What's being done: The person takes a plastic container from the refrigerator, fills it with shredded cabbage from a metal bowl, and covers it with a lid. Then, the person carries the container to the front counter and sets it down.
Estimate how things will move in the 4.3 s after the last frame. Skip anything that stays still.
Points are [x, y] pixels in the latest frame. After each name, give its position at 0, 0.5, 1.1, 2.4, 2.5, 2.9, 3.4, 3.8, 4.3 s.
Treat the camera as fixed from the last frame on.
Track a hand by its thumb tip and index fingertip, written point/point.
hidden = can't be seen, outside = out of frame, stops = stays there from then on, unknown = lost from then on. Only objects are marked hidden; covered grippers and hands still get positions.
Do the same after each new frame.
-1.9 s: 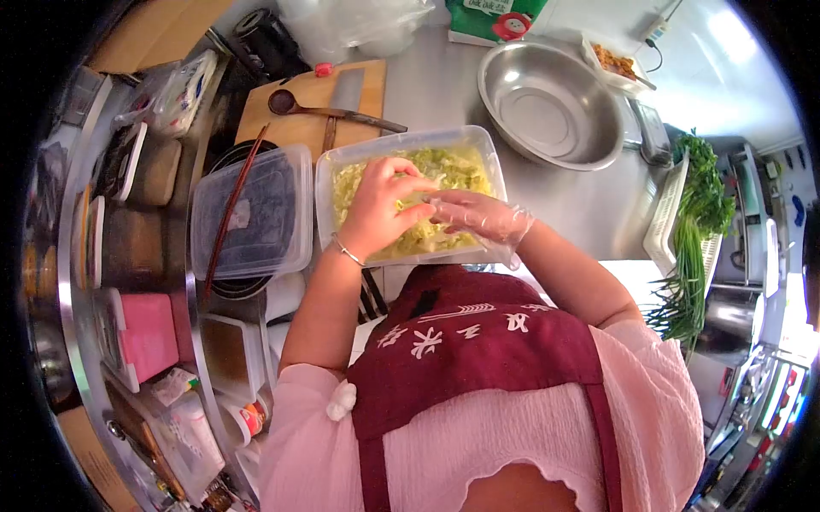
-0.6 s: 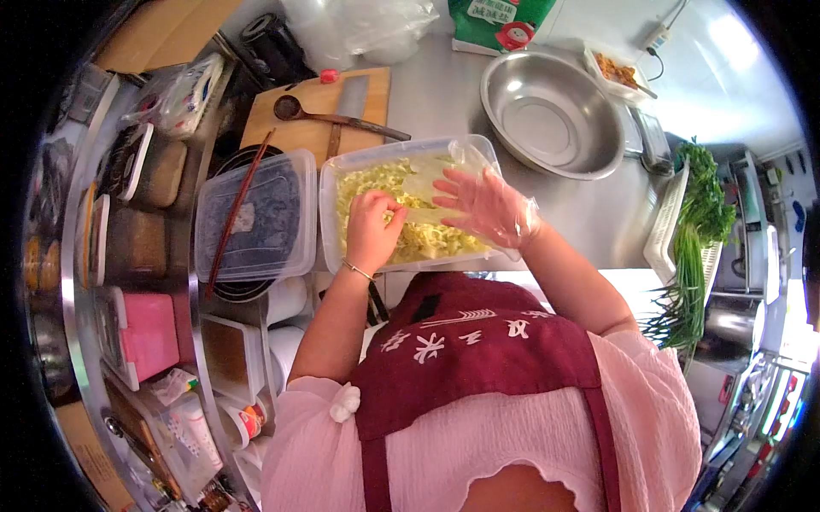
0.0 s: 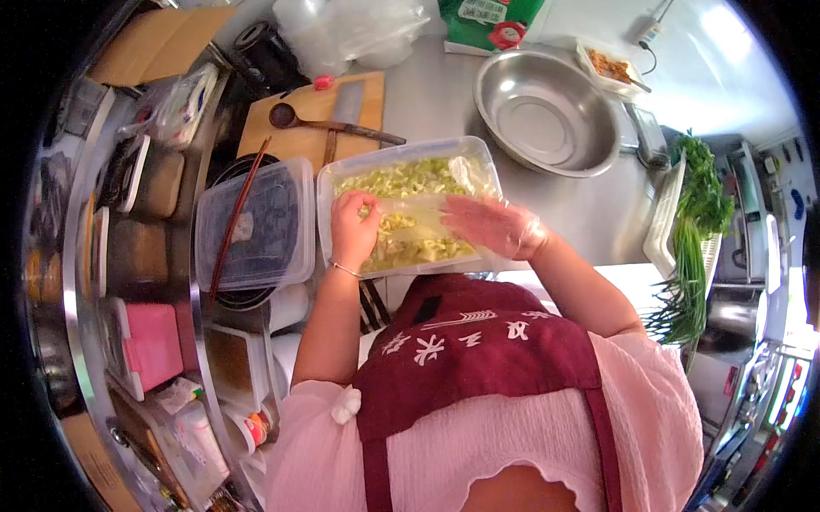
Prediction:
pair of long red-brown chopsticks: [236, 215] [236, 215] [236, 215] [236, 215] [236, 215] [235, 213] [227, 222] [171, 277] [190, 295]
clear disposable plastic glove: [451, 223] [452, 225] [542, 106] [572, 189] stops
left hand: [380, 206]/[374, 204] [379, 202]/[370, 203] [374, 219]/[359, 195] [357, 364]/[360, 357] [321, 333]/[322, 330] [230, 234]/[222, 232] [224, 240]/[219, 238] [178, 296]/[183, 288] [201, 317]/[201, 307]
right hand: [487, 195]/[448, 201] [533, 214]/[497, 208] [601, 111]/[588, 94] [551, 243]/[552, 238] [543, 243]/[542, 238] [526, 250]/[522, 250] [411, 240]/[414, 241] [298, 242]/[317, 225] [284, 227]/[296, 223]

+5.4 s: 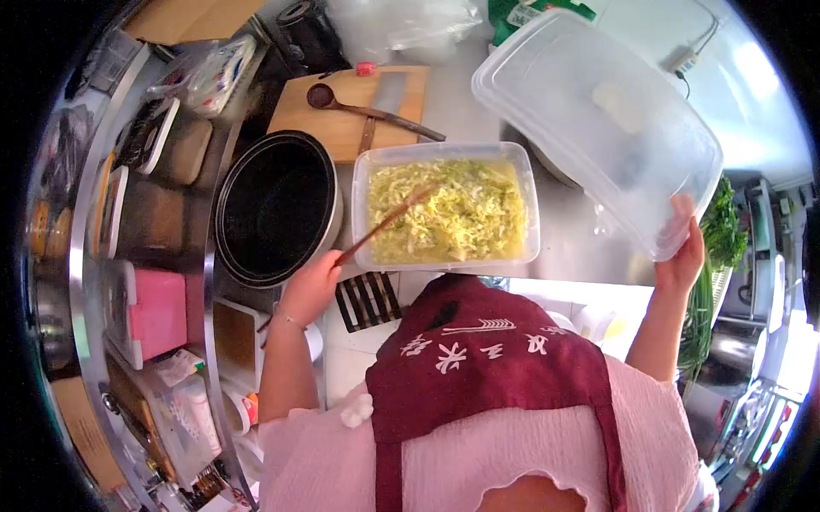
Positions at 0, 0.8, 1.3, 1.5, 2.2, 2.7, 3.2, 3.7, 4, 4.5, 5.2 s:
clear plastic container of shredded cabbage: [445, 207] [445, 207] [445, 207] [445, 207] [444, 213] [445, 213] [446, 210] [449, 211] [450, 211] [446, 211] [446, 229]
translucent plastic lid: [597, 132] [546, 167] [475, 184] [454, 199] [444, 208] [445, 207] [448, 207] [449, 209] [449, 209] [448, 208] [450, 225]
pair of long red-brown chopsticks: [350, 252] [375, 249] [358, 257] [347, 259] [360, 254] [361, 254] [360, 254] [358, 257] [356, 256] [358, 255] [357, 276]
left hand: [335, 269]/[335, 257] [386, 251]/[374, 254] [380, 253]/[369, 242] [344, 271]/[339, 267] [361, 251]/[366, 252] [360, 251]/[365, 246] [360, 249]/[363, 244] [361, 250]/[363, 243] [363, 250]/[366, 244] [362, 249]/[354, 239] [364, 264]/[359, 252]
right hand: [692, 222]/[679, 196] [653, 221]/[632, 200] [589, 192]/[566, 184] [559, 198]/[540, 194] [532, 216]/[546, 206] [465, 140]/[465, 133] [534, 98]/[538, 104] [577, 185]/[569, 191] [615, 152]/[609, 157] [543, 198]/[540, 206] [542, 200]/[541, 210]

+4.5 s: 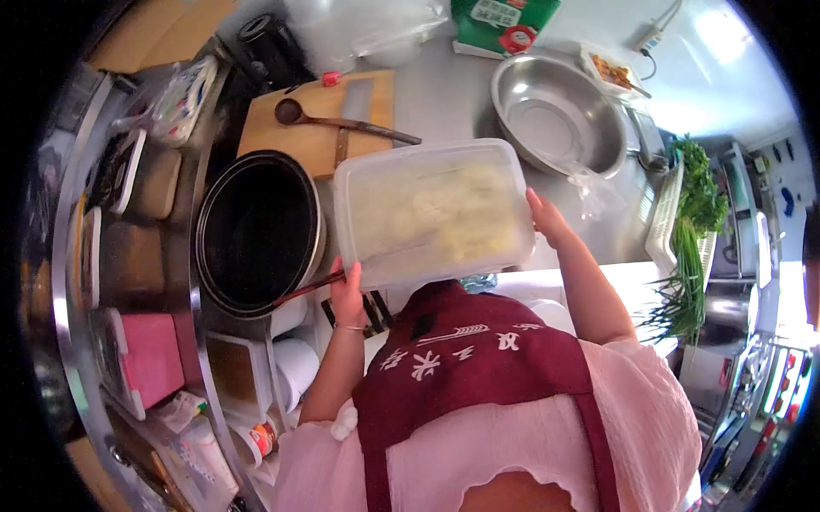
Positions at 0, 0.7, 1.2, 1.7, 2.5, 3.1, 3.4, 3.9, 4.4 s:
clear plastic container of shredded cabbage: [434, 215] [433, 234] [432, 244] [421, 244] [424, 239] [438, 231] [443, 230] [441, 232] [439, 281]
translucent plastic lid: [434, 211] [436, 229] [436, 235] [428, 236] [430, 231] [441, 226] [444, 226] [440, 227] [438, 272]
pair of long red-brown chopsticks: [350, 271] [351, 293] [356, 291] [354, 292] [357, 290] [357, 291] [360, 291] [358, 291] [381, 361]
left hand: [354, 265]/[343, 255] [359, 281]/[350, 268] [365, 280]/[352, 266] [367, 279]/[351, 267] [371, 280]/[352, 267] [370, 279]/[353, 265] [368, 279]/[352, 265] [364, 280]/[356, 267] [387, 349]/[373, 334]
right hand: [529, 190]/[526, 199] [528, 192]/[527, 202] [376, 216]/[351, 222] [353, 195]/[340, 195] [341, 142]/[350, 137] [505, 188]/[498, 187] [558, 297]/[550, 291] [530, 187]/[519, 196] [522, 200]/[513, 201]

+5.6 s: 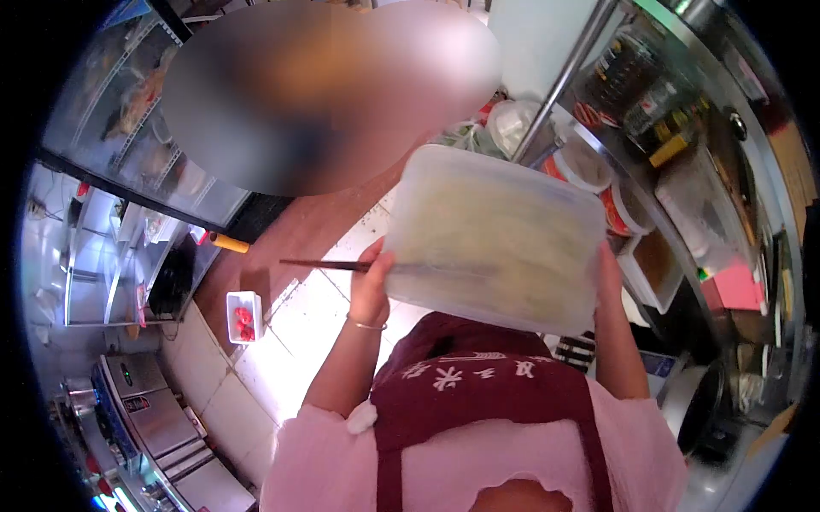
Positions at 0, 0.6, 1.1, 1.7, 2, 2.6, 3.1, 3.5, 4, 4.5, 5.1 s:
clear plastic container of shredded cabbage: [493, 241] [365, 61] outside outside outside outside outside outside outside [702, 26] [728, 60]
translucent plastic lid: [495, 237] [365, 59] outside outside outside outside outside outside outside [703, 26] [729, 60]
pair of long red-brown chopsticks: [378, 266] [281, 99] [327, 3] outside outside outside outside outside outside [707, 26] [746, 78]
left hand: [391, 254]/[394, 237] [283, 85]/[291, 85] outside outside outside outside outside outside outside [710, 28]/[711, 33] [747, 78]/[746, 80]
right hand: [607, 241]/[591, 237] [442, 40]/[431, 47] outside outside outside outside outside outside outside [697, 20]/[697, 27] [702, 30]/[703, 38]

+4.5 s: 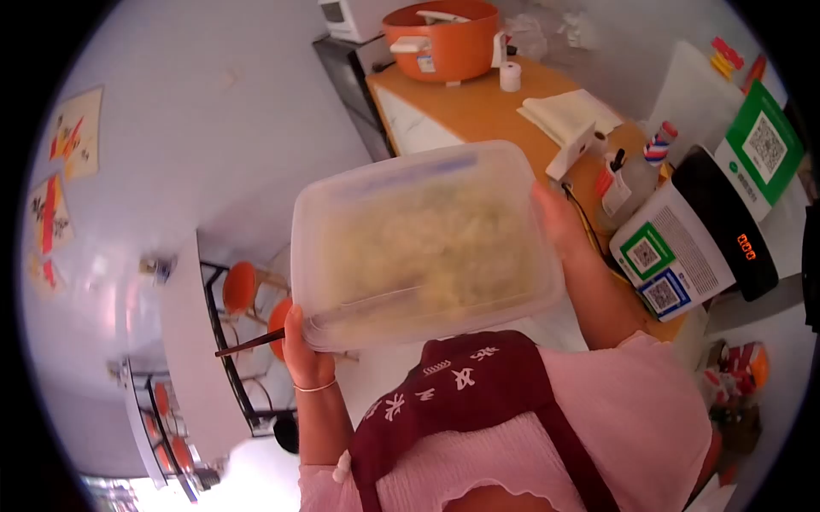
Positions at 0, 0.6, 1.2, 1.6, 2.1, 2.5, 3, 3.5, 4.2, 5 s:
clear plastic container of shredded cabbage: [427, 248] [470, 150] [491, 137] [493, 138] [486, 130] [487, 131] [492, 142] [489, 138] [504, 122] [506, 124]
translucent plastic lid: [427, 244] [468, 144] [489, 131] [491, 131] [483, 123] [485, 124] [493, 136] [489, 131] [503, 114] [508, 115]
pair of long red-brown chopsticks: [295, 330] [350, 119] [389, 89] [390, 87] [392, 89] [391, 88] [386, 86] [388, 83] [412, 76] [411, 76]
white payment terminal with green and blue face: [571, 150] [571, 150] [571, 150] [571, 150] [583, 126] [582, 122] [586, 140] [593, 145] stops
left hand: [294, 308]/[308, 289] [358, 107]/[370, 108] [397, 81]/[408, 84] [399, 79]/[411, 82] [400, 81]/[411, 84] [400, 81]/[409, 84] [400, 78]/[412, 83] [400, 75]/[413, 80] [422, 68]/[430, 71] [399, 83]/[408, 90]
right hand: [539, 184]/[522, 194] [562, 140]/[550, 145] [561, 134]/[556, 143] [567, 136]/[568, 151] [573, 122]/[586, 123] [577, 122]/[580, 118] [585, 136]/[588, 135] [524, 138]/[544, 142] [540, 135]/[546, 140] [575, 149]/[573, 148]

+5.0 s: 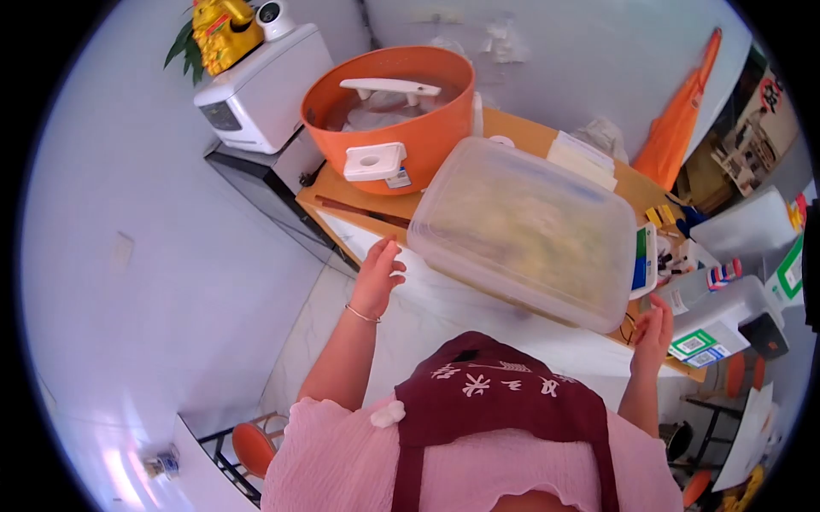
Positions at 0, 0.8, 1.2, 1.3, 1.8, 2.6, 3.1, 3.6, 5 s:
left hand: [390, 243]/[397, 240] [309, 212]/[292, 193] [328, 155]/[310, 120] [331, 154]/[318, 122] [347, 145]/[331, 119] [348, 143]/[337, 115] [344, 140]/[341, 107] [312, 140]/[302, 100] [705, 439]/[702, 435]
right hand: [658, 308]/[648, 297] [538, 374]/[536, 378] [536, 387]/[533, 391] [535, 388]/[533, 392] [529, 391]/[528, 395] [523, 392]/[520, 396] [532, 393]/[528, 396] [543, 398]/[538, 402] [668, 473]/[658, 479]

